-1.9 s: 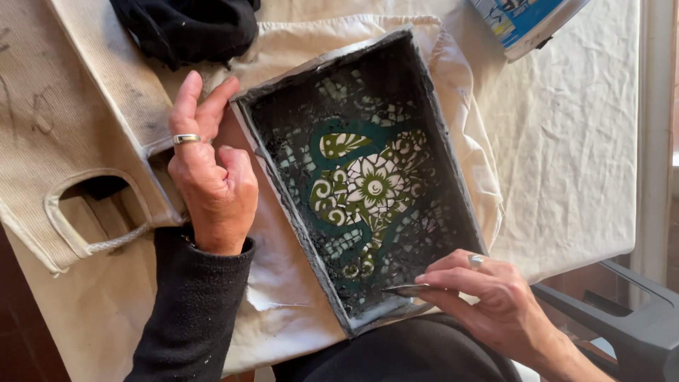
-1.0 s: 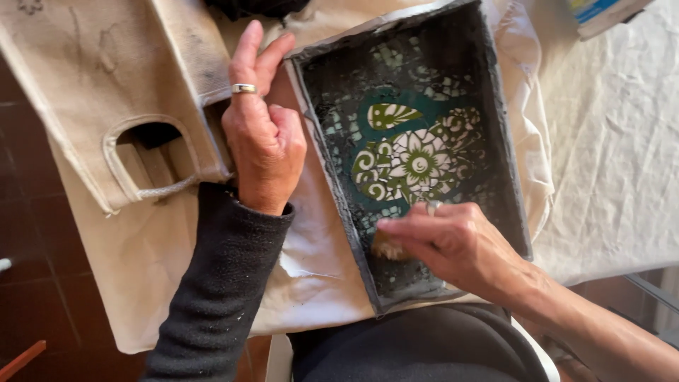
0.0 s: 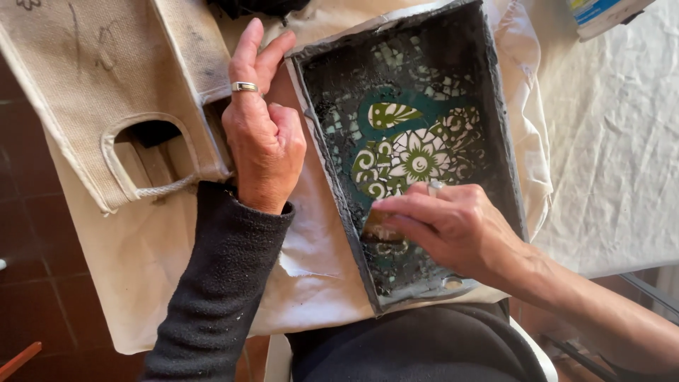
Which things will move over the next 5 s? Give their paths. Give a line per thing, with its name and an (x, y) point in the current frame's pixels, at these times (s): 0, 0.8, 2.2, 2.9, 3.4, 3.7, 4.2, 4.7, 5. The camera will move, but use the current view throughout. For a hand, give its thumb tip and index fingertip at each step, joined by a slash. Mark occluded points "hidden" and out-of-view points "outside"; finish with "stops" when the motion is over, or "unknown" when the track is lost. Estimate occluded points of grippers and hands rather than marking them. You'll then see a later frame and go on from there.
small yellow plastic scraper card: (380, 226) (382, 237) (416, 264) (413, 265) (422, 262) (402, 269) (407, 267) (426, 265) (416, 261)
right hand: (393, 224)/(376, 210) (392, 236)/(378, 220) (424, 267)/(420, 256) (431, 271)/(445, 271) (434, 268)/(456, 271) (420, 276)/(434, 276) (422, 274)/(443, 275) (441, 274)/(459, 277) (427, 267)/(446, 268)

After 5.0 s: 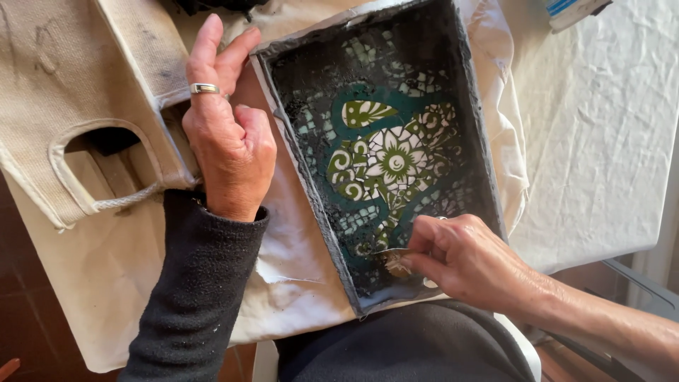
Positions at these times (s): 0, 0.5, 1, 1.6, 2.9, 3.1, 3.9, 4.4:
small yellow plastic scraper card: (396, 259) (435, 230) (413, 244) (445, 257) (417, 241) (417, 239) (416, 224) (413, 59)
left hand: (241, 123)/(217, 26) (240, 125)/(217, 24) (239, 120)/(215, 18) (236, 123)/(217, 22) (237, 115)/(218, 8) (236, 116)/(216, 9) (231, 106)/(207, 1) (221, 100)/outside
right hand: (407, 264)/(425, 265) (450, 237)/(451, 238) (424, 249)/(432, 244) (453, 275)/(452, 270) (415, 273)/(411, 260) (415, 273)/(412, 258) (427, 258)/(423, 245) (416, 92)/(412, 74)

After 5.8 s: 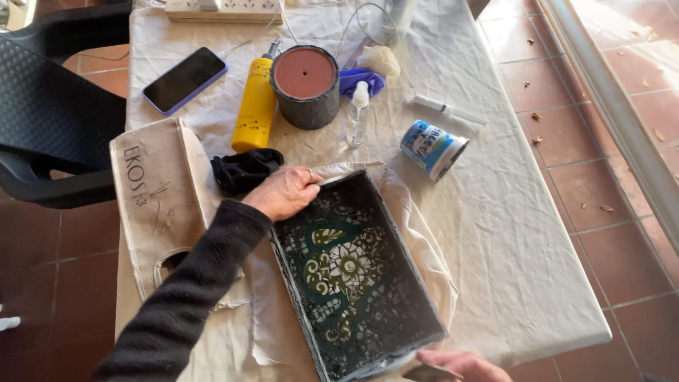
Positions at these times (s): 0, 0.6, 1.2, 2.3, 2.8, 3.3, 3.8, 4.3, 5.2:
dark mosaic tray with floral design: (352, 272) (355, 267) (329, 295) (464, 326) (505, 272) outside outside outside outside
small yellow plastic scraper card: (431, 372) (432, 336) (467, 313) (413, 324) (434, 276) outside outside outside outside
left hand: (315, 189)/(319, 185) (325, 183)/(309, 169) (246, 255)/(251, 242) (371, 334)/(370, 301) (391, 277)/(381, 237) outside/(500, 364) outside outside outside
right hand: (448, 376)/(443, 381) (445, 349)/(446, 342) (479, 321)/(481, 320) (423, 360)/(418, 349) (451, 310)/(431, 292) outside outside outside outside

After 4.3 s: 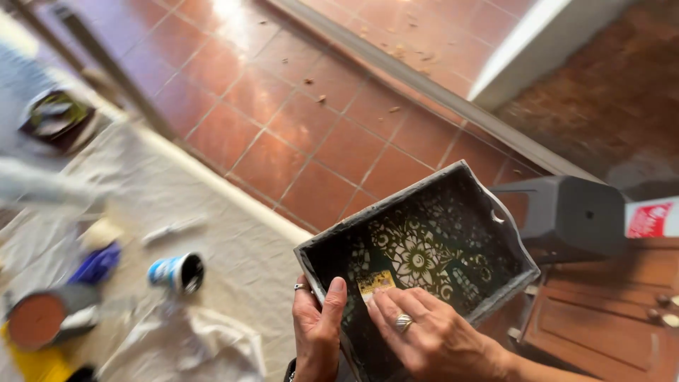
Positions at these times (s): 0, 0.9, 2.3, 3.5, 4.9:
dark mosaic tray with floral design: (416, 265) (546, 198) outside outside (423, 111)
small yellow plastic scraper card: (377, 286) (525, 140) outside outside (373, 131)
left hand: (338, 288)/(336, 274) (469, 154)/(472, 140) outside outside (364, 137)/(357, 135)
right hand: (384, 334)/(370, 303) (505, 166)/(517, 141) outside outside (391, 140)/(364, 124)

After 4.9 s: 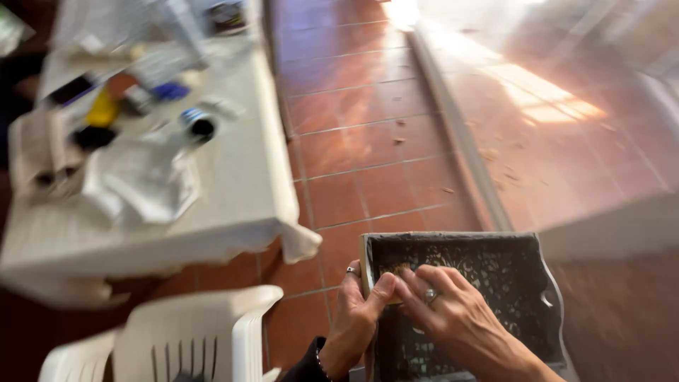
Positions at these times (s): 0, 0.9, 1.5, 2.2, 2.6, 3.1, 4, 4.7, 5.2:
dark mosaic tray with floral design: (462, 308) (100, 319) (67, 280) (52, 271) (20, 252) stops
small yellow plastic scraper card: (397, 286) (26, 364) outside (51, 246) (22, 242) (13, 252) (19, 265) (25, 254) (18, 264)
left hand: (386, 280)/(385, 267) outside/(16, 354) outside/(5, 294) outside/(17, 273) outside outside outside outside outside
right hand: (404, 310)/(395, 275) (62, 364)/(8, 354) (2, 286)/outside (52, 245)/(55, 249) (24, 240)/(29, 240) (12, 253)/(19, 242) (20, 267)/(22, 258) (27, 257)/(27, 246) (20, 266)/(24, 256)

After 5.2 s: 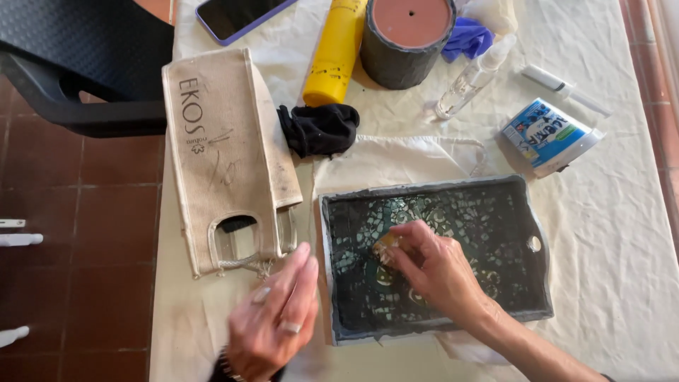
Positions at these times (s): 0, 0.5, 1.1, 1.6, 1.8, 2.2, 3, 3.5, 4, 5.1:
small yellow plastic scraper card: (387, 248) (393, 250) (387, 249) (364, 272) (354, 296) (357, 305) (364, 293) (380, 292) (377, 301) (392, 276)
left hand: (308, 278)/(312, 263) (323, 231)/(310, 202) (340, 251)/(314, 215) (342, 250)/(316, 217) (340, 250)/(314, 217) (338, 253)/(312, 219) (340, 250)/(315, 218) (341, 250)/(315, 215) stops
right hand: (395, 254)/(395, 235) (398, 254)/(399, 235) (390, 253)/(394, 240) (374, 277)/(365, 258) (363, 302)/(358, 286) (363, 306)/(361, 297) (375, 297)/(368, 286) (388, 295)/(380, 283) (387, 302)/(380, 291) (400, 279)/(396, 268)

